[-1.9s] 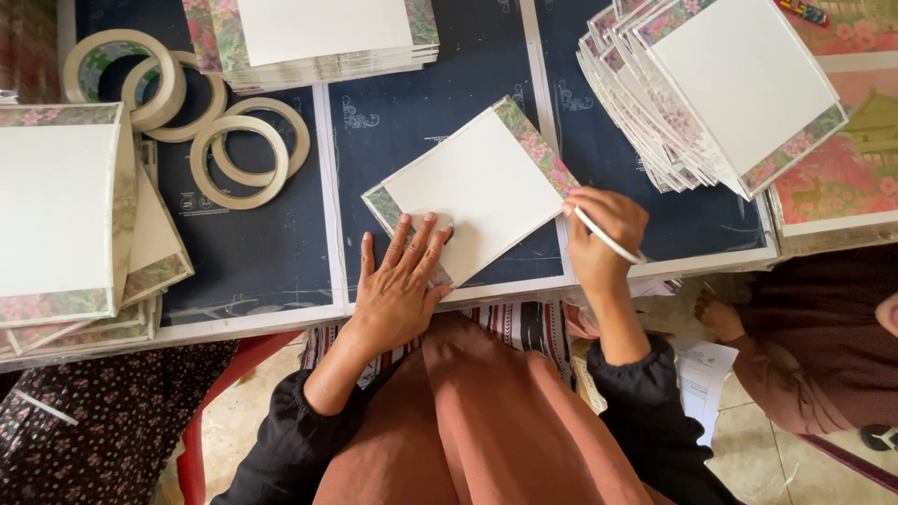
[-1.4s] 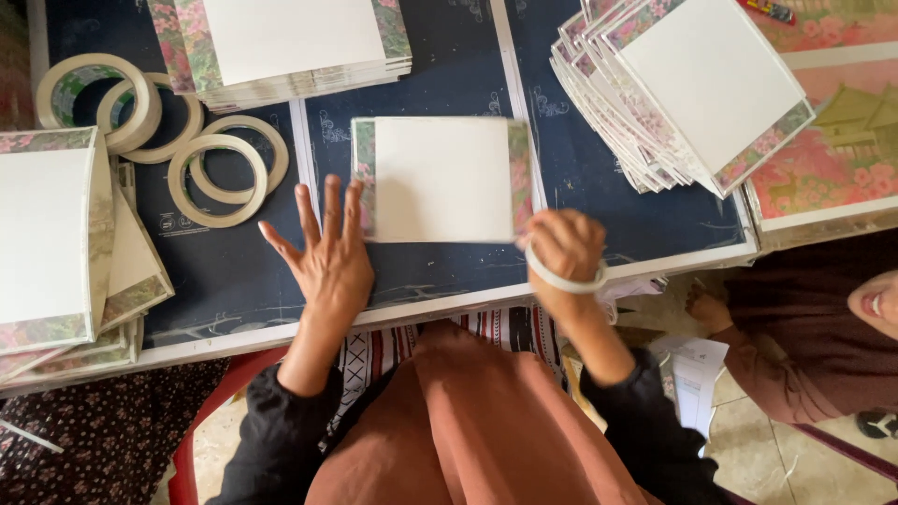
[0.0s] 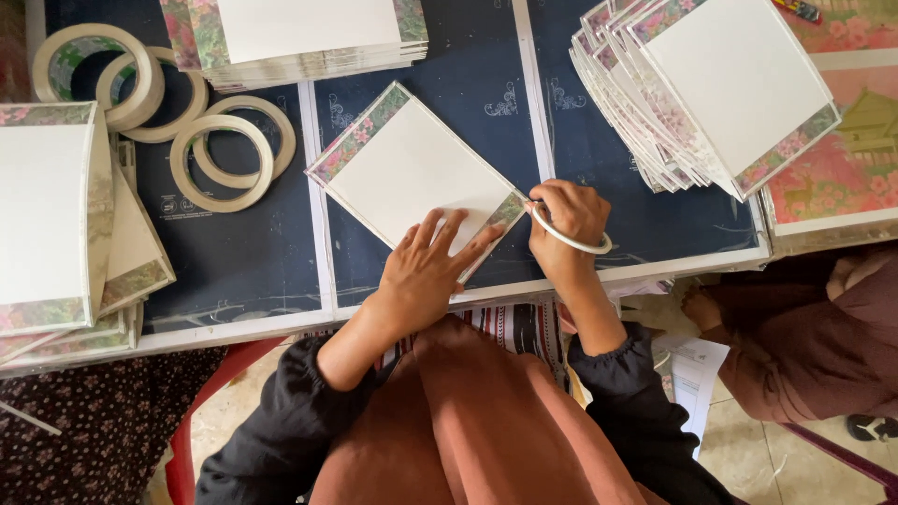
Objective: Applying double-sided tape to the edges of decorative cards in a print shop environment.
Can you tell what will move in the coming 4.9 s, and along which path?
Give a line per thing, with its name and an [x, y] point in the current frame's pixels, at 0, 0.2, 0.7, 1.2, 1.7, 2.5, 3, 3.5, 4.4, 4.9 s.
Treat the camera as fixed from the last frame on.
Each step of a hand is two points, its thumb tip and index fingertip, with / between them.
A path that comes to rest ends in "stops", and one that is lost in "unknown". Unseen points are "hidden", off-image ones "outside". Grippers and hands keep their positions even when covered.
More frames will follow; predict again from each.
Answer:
thin white double-sided tape roll: [571, 231] [581, 228] [563, 331] [630, 358] [698, 310] [812, 229] [770, 262] [483, 324] [609, 264] [514, 339]
white card with floral borders: [417, 182] [419, 181] [421, 187] [519, 266] [801, 92] [734, 61] stops
white card with floral borders: [309, 24] [309, 24] [309, 24] [309, 24] outside [478, 210] [476, 209] [472, 205] [474, 207] [435, 189]
left hand: [459, 287]/[494, 227] [485, 260]/[512, 215] [455, 297]/[493, 237] [447, 260]/[436, 169] [255, 26]/outside [455, 260]/[437, 201] [445, 267]/[447, 212] [434, 283]/[425, 199] [439, 308]/[428, 209] [415, 234]/[427, 188]
right hand: [531, 203]/[533, 198] [539, 195]/[541, 190] [518, 305]/[523, 277] [566, 305]/[593, 281] [874, 128]/outside [843, 148]/[891, 136] [790, 194]/[814, 177] [437, 301]/[430, 298] [569, 222]/[572, 225] [447, 318]/[469, 291]

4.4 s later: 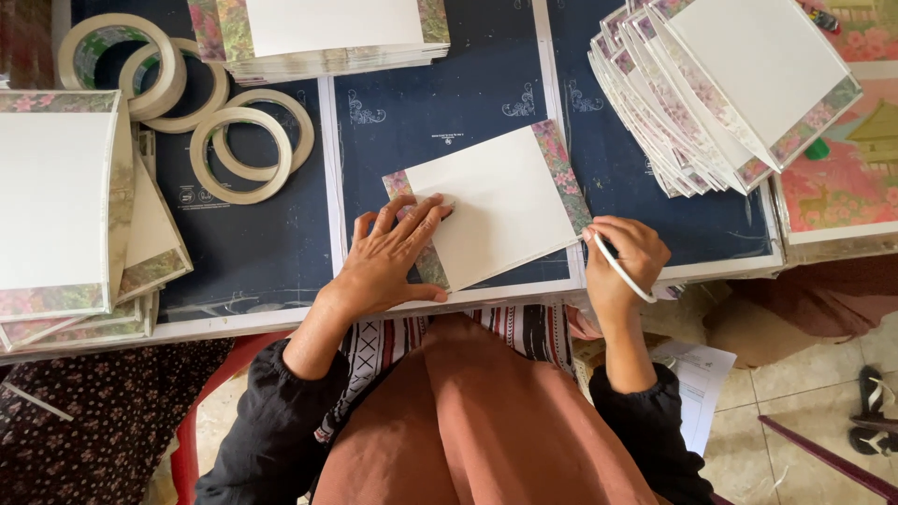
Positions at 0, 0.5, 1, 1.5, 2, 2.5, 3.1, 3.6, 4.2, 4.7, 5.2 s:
thin white double-sided tape roll: [622, 268] [526, 339] [520, 322] [585, 266] [538, 326] [528, 315] [616, 207] [616, 214] [529, 332] [551, 305] [597, 262]
white card with floral borders: [488, 208] [451, 188] [449, 189] [447, 189] [483, 176] [480, 185] [478, 185] [473, 151] [459, 191] [457, 189] [455, 184]
left hand: [451, 307]/[443, 207] [429, 233]/[443, 186] [455, 302]/[464, 233] [465, 297]/[463, 230] [408, 240]/[418, 185] [463, 297]/[454, 219] [481, 289]/[466, 217] [411, 224]/[388, 167] [463, 293]/[466, 227] [470, 295]/[464, 226] [497, 280]/[536, 232]
right hand: [583, 225]/[586, 228] [459, 317]/[482, 290] [472, 286]/[475, 286] [545, 230]/[545, 231] [487, 290]/[492, 280] [480, 275]/[479, 273] [566, 180]/[569, 183] [572, 188]/[574, 170] [478, 294]/[480, 290] [514, 267]/[509, 265] [549, 230]/[563, 220]

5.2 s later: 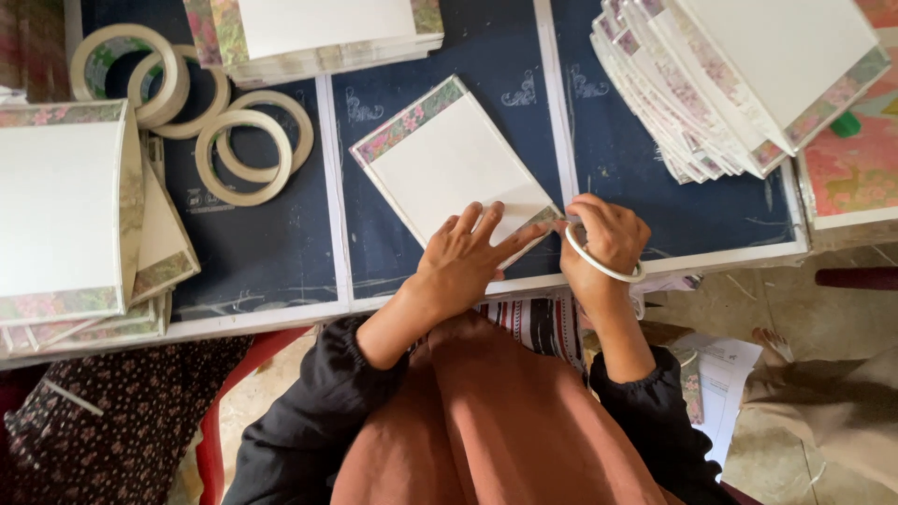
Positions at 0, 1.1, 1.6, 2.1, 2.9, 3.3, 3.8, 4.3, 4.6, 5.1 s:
thin white double-sided tape roll: [603, 255] [594, 338] [896, 267] outside [621, 297] [486, 317] [611, 265] [581, 295] [512, 331] [522, 310]
white card with floral borders: [456, 180] [528, 219] [832, 116] outside [754, 46] stops
white card with floral borders: [327, 22] [327, 22] outside outside [449, 203] [413, 205] [427, 213] [436, 170] [420, 181] [421, 183]
left hand: [501, 276]/[539, 226] [456, 205]/[445, 127] [286, 45]/outside [313, 58]/[352, 8] [449, 250]/[445, 189] [437, 297]/[410, 199] [437, 307]/[424, 208] [403, 226]/[403, 162] [457, 272]/[465, 214] [472, 285]/[458, 212]
right hand: [553, 224]/[567, 213] [543, 304]/[561, 270] outside outside [566, 258]/[565, 251] [445, 299]/[436, 295] [560, 229]/[560, 228] [531, 255]/[537, 250] [450, 302]/[462, 285] [477, 272]/[476, 268]

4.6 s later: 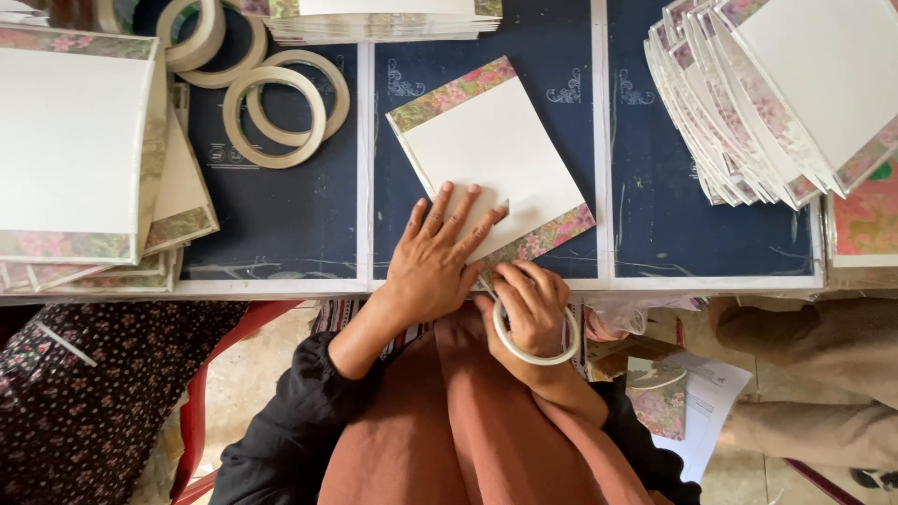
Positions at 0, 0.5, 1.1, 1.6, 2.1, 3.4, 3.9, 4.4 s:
thin white double-sided tape roll: [536, 332] [546, 312] [611, 283] [549, 312] [569, 272] [529, 335] [532, 322] [614, 241]
white card with floral borders: [491, 168] [490, 169] [500, 154] [507, 170] [504, 170] [474, 166] stops
left hand: [482, 265]/[499, 208] [495, 280]/[492, 204] [445, 243]/[477, 191] [479, 274]/[491, 210] [492, 272]/[485, 205] [476, 266]/[493, 213] [489, 275]/[482, 208] [485, 279]/[505, 216]
right hand: [475, 295]/[490, 279] [505, 268]/[504, 264] [573, 239]/[571, 233] [498, 275]/[499, 269] [528, 238]/[527, 237] [479, 293]/[487, 281] [494, 262]/[492, 264] [575, 207]/[579, 199]

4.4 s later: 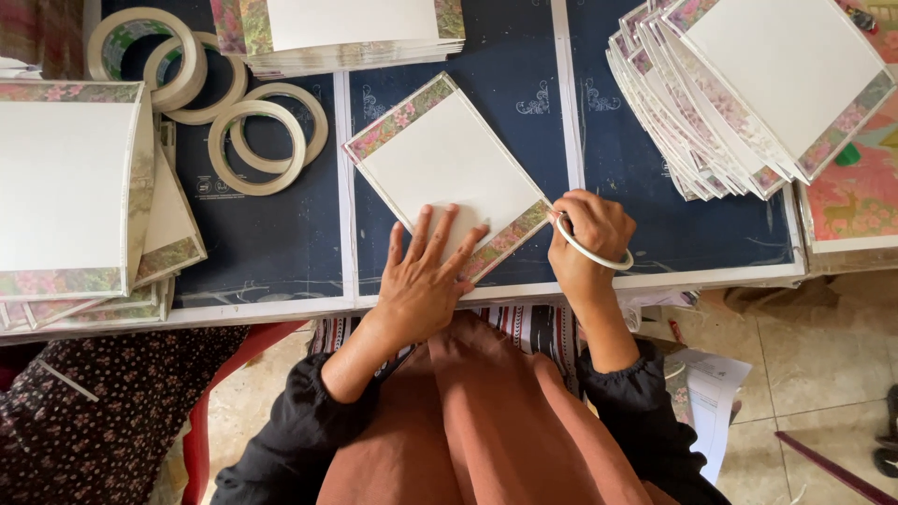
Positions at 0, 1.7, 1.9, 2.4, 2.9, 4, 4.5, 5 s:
thin white double-sided tape roll: [593, 243] outside outside [838, 264] [502, 328] [519, 294] [623, 211] [626, 209]
white card with floral borders: [449, 180] outside [818, 56] [774, 66] stops
white card with floral borders: [352, 21] outside outside [468, 198] [468, 206] [476, 171] stops
left hand: [471, 288]/[484, 226] [291, 48]/outside [299, 41]/outside [468, 254]/[514, 226] [450, 278]/[445, 209] [461, 306]/[465, 177] [470, 287]/[467, 183] [441, 244]/[446, 162]
right hand: [554, 212]/[557, 204] outside [885, 121]/outside [783, 177]/[821, 160] [454, 307]/[446, 308] [468, 274]/[463, 264] [563, 193]/[569, 190] [582, 180]/[580, 162]

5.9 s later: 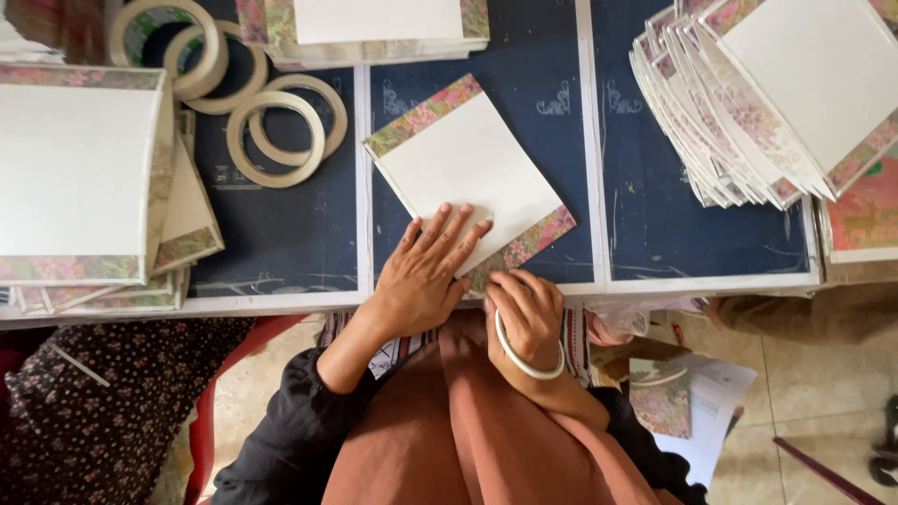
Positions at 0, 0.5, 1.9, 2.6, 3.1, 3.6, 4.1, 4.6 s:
thin white double-sided tape roll: [529, 345] [526, 326] [539, 307] [647, 214] [614, 257] [560, 310] [568, 293] [632, 236]
white card with floral borders: [470, 184] [467, 182] [506, 181] [501, 182] [503, 150] [487, 173] stops
left hand: [470, 282]/[485, 221] [479, 291]/[481, 219] [475, 281]/[473, 201] [483, 281]/[479, 204] [422, 208]/[418, 158] [493, 276]/[486, 200] [498, 276]/[486, 199] [518, 269]/[562, 217]
right hand: [484, 296]/[486, 285] [486, 277]/[487, 279] [490, 273]/[491, 272] [593, 186]/[595, 191] [560, 224]/[575, 223] [511, 279]/[513, 271] [534, 257]/[528, 259] [587, 203]/[600, 198]

